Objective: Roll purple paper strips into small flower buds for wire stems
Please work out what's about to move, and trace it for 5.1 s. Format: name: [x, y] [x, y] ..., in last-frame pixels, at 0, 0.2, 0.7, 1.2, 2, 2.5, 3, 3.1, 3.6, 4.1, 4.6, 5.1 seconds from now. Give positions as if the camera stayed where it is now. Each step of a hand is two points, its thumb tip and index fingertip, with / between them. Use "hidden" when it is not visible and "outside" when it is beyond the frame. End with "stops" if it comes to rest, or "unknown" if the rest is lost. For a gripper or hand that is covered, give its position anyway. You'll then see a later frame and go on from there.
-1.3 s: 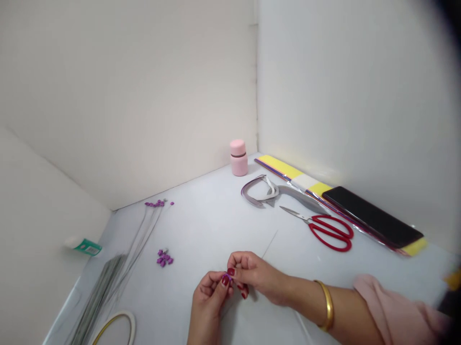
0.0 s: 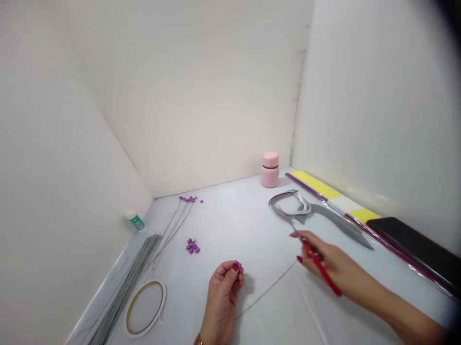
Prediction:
red-handled scissors: [314, 256] [269, 276] [268, 278] [266, 280] [270, 276] [270, 279] [270, 274] stops
purple paper flower bud: [239, 266] [235, 264] [240, 267] [240, 267] [240, 270] [242, 275] [246, 280] [247, 280] [247, 278] [248, 276] [246, 271] [244, 269]
left hand: [239, 267]/[237, 265] [235, 264]/[232, 263] [241, 266]/[233, 263] [240, 267]/[233, 266] [242, 267]/[239, 273] [245, 272]/[242, 277] [245, 271]/[244, 276] [245, 272]/[244, 279] [246, 274]/[243, 283] [248, 272]/[244, 281] [247, 269]/[243, 275] [244, 268]/[238, 269]
right hand: [299, 255]/[293, 239] [268, 279]/[254, 260] [266, 287]/[259, 277] [265, 290]/[259, 281] [282, 287]/[258, 265] [283, 295]/[259, 270] [287, 279]/[262, 263] [286, 278]/[262, 262] [286, 277]/[263, 261] [287, 279]/[263, 263] [284, 287]/[259, 263] [286, 292]/[257, 262]

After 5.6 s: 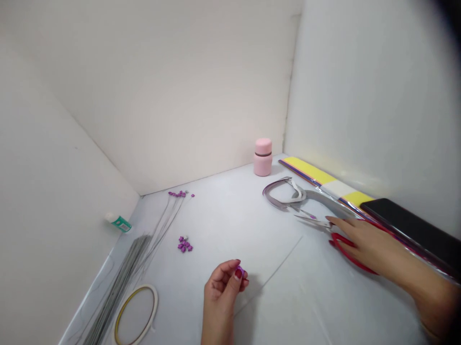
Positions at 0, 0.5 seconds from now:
red-handled scissors: [340, 235] [359, 248]
purple paper flower bud: [242, 272] [253, 280]
left hand: [242, 268]/[239, 264] [250, 277]/[244, 265]
right hand: [335, 232]/[326, 220] [304, 249]/[292, 240]

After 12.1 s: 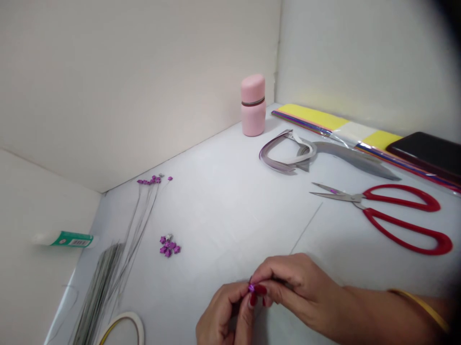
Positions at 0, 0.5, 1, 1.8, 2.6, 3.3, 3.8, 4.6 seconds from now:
purple paper flower bud: [252, 287] [252, 285] [250, 284] [247, 278] [248, 284] [250, 285] [247, 281] [248, 279]
right hand: [261, 285]/[256, 294] [249, 279]/[256, 289] [259, 286]/[247, 289] [259, 283]/[249, 293] [260, 287]/[246, 291] [259, 285]/[248, 292] [257, 282]/[246, 285] [261, 282]/[247, 287]

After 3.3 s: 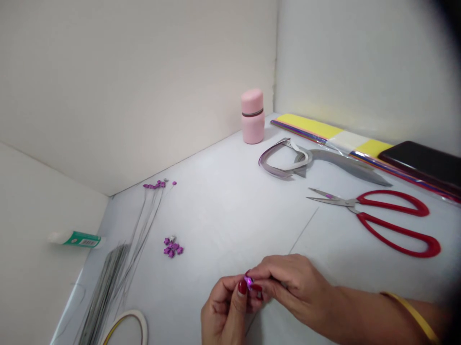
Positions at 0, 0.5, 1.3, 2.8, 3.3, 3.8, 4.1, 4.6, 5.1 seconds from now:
left hand: [246, 279]/[251, 282] [239, 290]/[246, 277] [241, 286]/[246, 276] [244, 288]/[245, 277] unknown
right hand: [257, 281]/[246, 289] [255, 279]/[245, 282] [259, 279]/[246, 284] [257, 278]/[250, 288] [264, 290]/[247, 292] [260, 288]/[248, 292] [259, 287]/[249, 298] [259, 283]/[249, 289] [260, 281]/[246, 281]

